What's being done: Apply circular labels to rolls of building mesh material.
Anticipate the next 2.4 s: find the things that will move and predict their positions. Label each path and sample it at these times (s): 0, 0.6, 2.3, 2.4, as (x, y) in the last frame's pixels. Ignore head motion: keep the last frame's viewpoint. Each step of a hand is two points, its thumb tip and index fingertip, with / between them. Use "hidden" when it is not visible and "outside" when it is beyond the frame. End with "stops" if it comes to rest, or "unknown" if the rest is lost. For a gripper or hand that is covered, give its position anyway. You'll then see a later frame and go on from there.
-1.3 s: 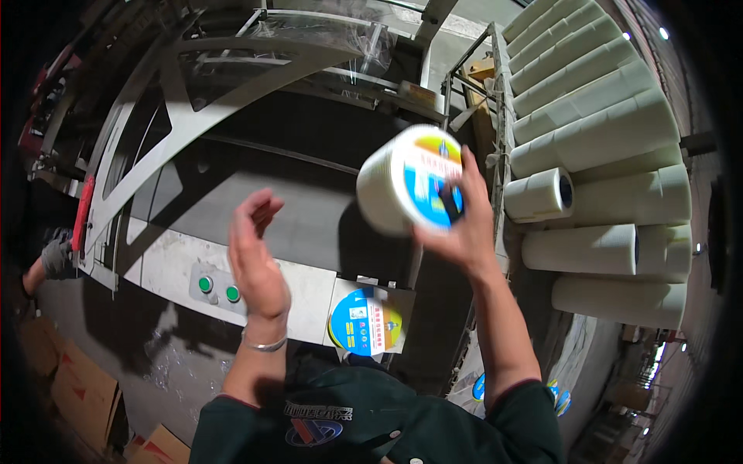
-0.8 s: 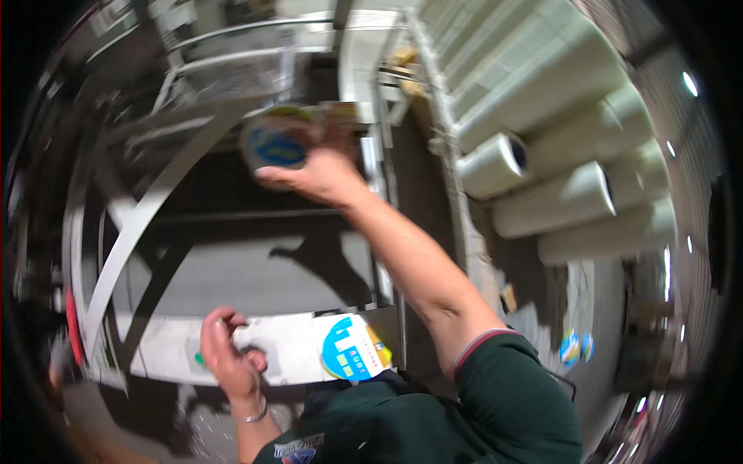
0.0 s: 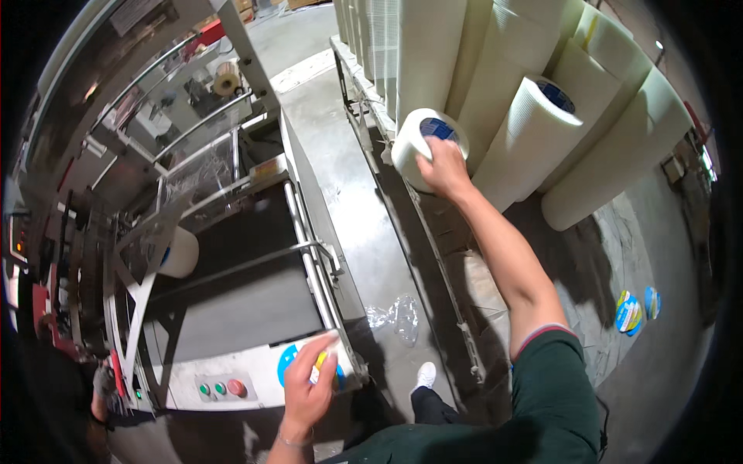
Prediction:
white mesh roll with blue core: (428, 147) (472, 391) (479, 369) (480, 371)
left hand: (330, 354)/(328, 334) (444, 347)/(455, 348) (450, 365)/(461, 357) (451, 366)/(462, 358)
right hand: (422, 164)/(427, 147) (510, 417)/(492, 420) (530, 382)/(538, 369) (530, 383)/(537, 371)

